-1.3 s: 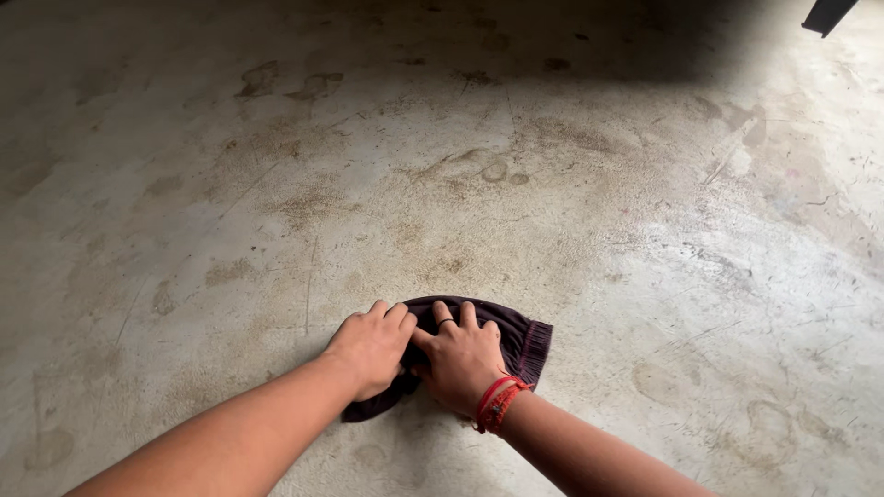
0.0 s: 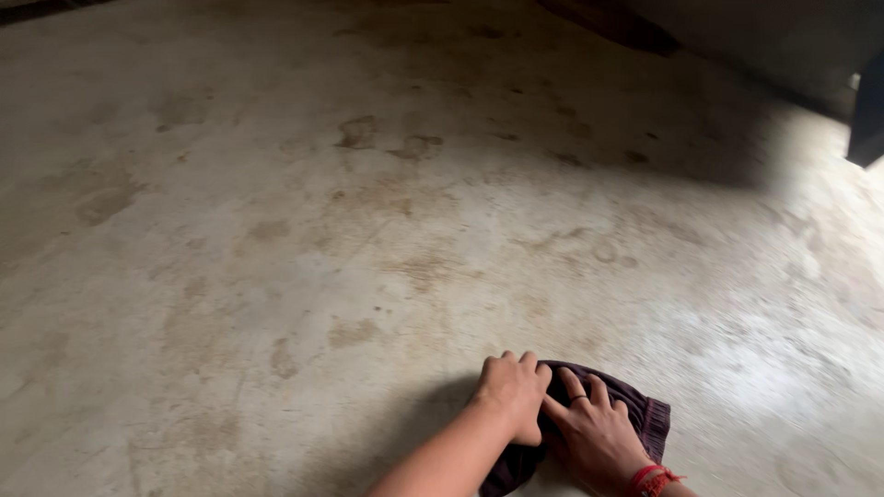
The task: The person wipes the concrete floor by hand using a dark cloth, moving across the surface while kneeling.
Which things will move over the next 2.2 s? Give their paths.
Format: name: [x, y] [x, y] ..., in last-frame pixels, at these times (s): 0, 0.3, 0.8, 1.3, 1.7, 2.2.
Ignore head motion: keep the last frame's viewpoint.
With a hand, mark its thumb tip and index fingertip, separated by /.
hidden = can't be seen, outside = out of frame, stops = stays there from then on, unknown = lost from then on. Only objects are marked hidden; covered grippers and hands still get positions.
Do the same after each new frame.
dark purple cloth: [573, 414] [498, 365] [432, 306] [335, 221] [335, 206] [391, 232]
left hand: [529, 437]/[530, 374] [471, 397]/[456, 335] [404, 379]/[374, 310] [308, 243]/[293, 222] [296, 240]/[291, 226] [364, 263]/[331, 220]
right hand: [548, 441]/[531, 387] [491, 390]/[465, 343] [432, 333]/[390, 304] [327, 254]/[297, 214] [314, 245]/[293, 208] [378, 245]/[340, 213]

